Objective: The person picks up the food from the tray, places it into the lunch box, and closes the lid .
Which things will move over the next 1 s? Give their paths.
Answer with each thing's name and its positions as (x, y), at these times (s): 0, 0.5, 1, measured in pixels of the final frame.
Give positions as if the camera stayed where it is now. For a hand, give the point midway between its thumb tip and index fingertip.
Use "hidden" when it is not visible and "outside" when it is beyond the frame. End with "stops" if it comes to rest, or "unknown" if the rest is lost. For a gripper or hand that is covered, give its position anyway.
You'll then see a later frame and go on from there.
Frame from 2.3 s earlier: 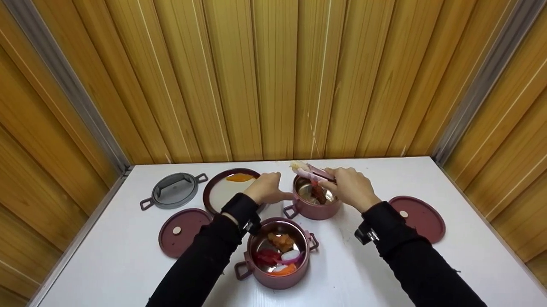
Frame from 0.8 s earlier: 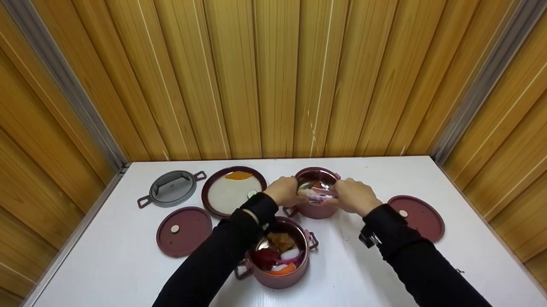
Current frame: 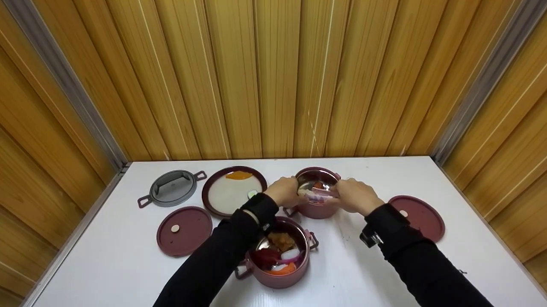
left hand: (307, 198) (307, 198) (294, 191)
right hand: (334, 207) (336, 206) (338, 197)

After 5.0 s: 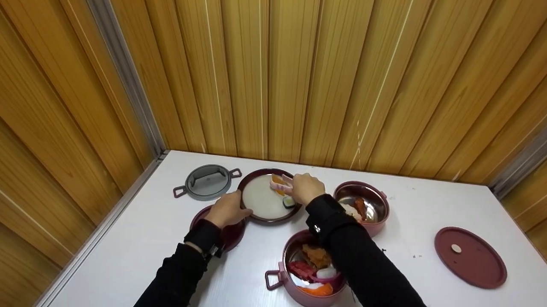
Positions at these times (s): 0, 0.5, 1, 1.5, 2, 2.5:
pink tongs: (285, 186) (287, 188) (285, 188) (286, 183) (300, 179) (322, 176)
yellow-orange food slice: (279, 183) (280, 186) (278, 186) (277, 181) (289, 174) (310, 172)
left hand: (251, 207) (252, 207) (251, 203) (257, 200) (277, 195) (305, 199)
right hand: (294, 191) (292, 194) (291, 193) (294, 189) (307, 184) (329, 183)

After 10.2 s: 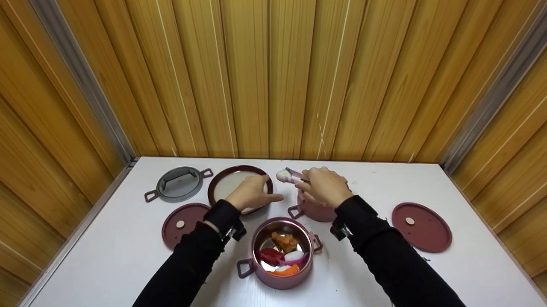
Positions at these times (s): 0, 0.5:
pink tongs: (296, 177) (321, 176)
small cucumber piece: (283, 175) (307, 172)
left hand: (282, 190) (304, 191)
right hand: (307, 189) (329, 187)

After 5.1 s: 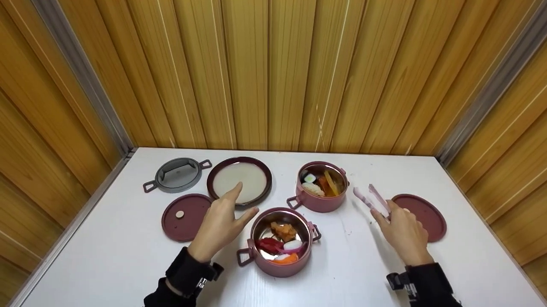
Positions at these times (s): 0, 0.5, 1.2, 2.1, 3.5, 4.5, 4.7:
pink tongs: (377, 205) (372, 213) (370, 217) (374, 229) stops
left hand: (253, 199) (249, 201) (250, 201) (252, 209) (247, 221) stops
right hand: (385, 210) (380, 222) (378, 232) (386, 224) unknown

